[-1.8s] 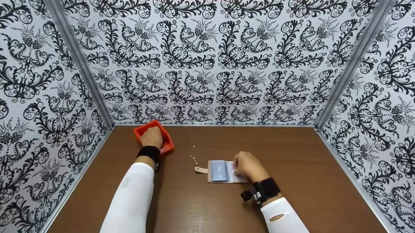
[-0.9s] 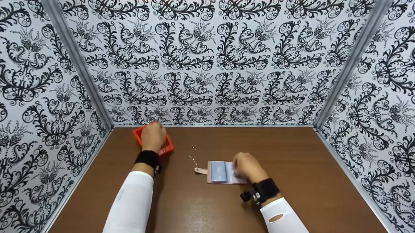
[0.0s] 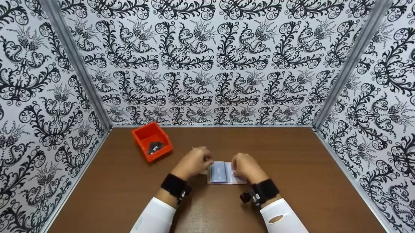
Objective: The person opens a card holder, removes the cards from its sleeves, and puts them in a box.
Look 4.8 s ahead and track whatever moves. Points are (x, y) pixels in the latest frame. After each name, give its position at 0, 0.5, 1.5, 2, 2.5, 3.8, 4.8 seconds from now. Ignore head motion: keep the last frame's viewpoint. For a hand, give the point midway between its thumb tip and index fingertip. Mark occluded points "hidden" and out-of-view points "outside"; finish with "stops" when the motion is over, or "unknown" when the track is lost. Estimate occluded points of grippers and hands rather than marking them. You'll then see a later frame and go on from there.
card holder with clear sleeves: (226, 173) (226, 173) (226, 173) (225, 173) (226, 173) (217, 173) (225, 172)
left hand: (213, 163) (212, 171) (215, 178) (213, 180) stops
right hand: (236, 174) (237, 174) (237, 174) (235, 173) (233, 173) (221, 179) (242, 172)

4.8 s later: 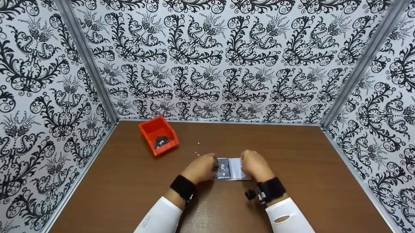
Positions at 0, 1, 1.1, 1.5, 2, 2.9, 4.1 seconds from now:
black VIP card: (223, 168) (223, 168) (223, 168) (223, 168) (225, 168) (225, 167) (236, 163)
right hand: (247, 169) (247, 171) (246, 170) (234, 167) (235, 168) (232, 166) (238, 162)

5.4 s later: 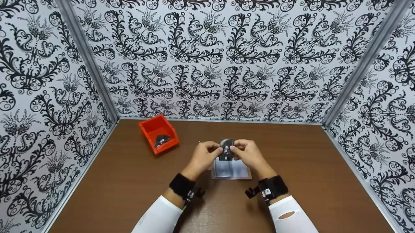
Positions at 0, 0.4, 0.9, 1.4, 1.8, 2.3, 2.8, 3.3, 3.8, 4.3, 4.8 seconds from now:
black VIP card: (226, 150) (225, 151) (223, 149) (217, 145) (203, 139) (172, 128) (165, 128) hidden hidden hidden (162, 140)
left hand: (224, 151) (224, 152) (222, 151) (215, 147) (201, 140) (171, 130) (160, 129) (164, 129) (164, 130) (173, 129) (205, 141)
right hand: (231, 150) (231, 150) (230, 150) (235, 157) (239, 166) stops

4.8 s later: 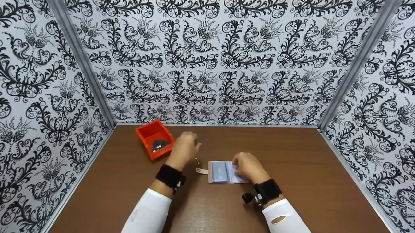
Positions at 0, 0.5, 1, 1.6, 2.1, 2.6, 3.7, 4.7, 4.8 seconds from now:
card holder with clear sleeves: (227, 172) (227, 172) (227, 172) (227, 172) (227, 172) (227, 172) (221, 172) stops
left hand: (201, 145) (211, 162) (211, 168) (215, 176) stops
right hand: (238, 171) (237, 171) (237, 172) (236, 172) (237, 172) (237, 172) (225, 181) (226, 175) (228, 173)

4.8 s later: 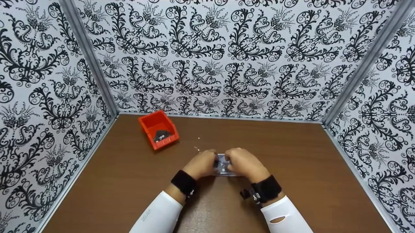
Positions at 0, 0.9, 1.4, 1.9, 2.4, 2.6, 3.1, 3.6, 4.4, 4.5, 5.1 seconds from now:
card holder with clear sleeves: (223, 165) (230, 165) stops
black VIP card: (222, 164) (222, 164) (222, 164) (222, 164) (222, 164) (223, 163) (226, 163) (226, 163) (226, 162) (226, 162) (230, 161)
right hand: (230, 165) (245, 163) (246, 168) (235, 161) stops

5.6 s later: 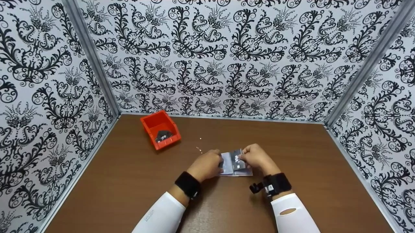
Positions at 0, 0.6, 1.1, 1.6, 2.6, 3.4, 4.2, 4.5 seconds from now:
black VIP card: (238, 160) (231, 151) (227, 149) (226, 149) (202, 135) (168, 119) hidden hidden
left hand: (222, 171) (224, 150) (226, 148) (225, 149) (201, 136) (167, 123) (164, 123) (163, 123)
right hand: (242, 161) (236, 152) (232, 150) (231, 150) (242, 164) stops

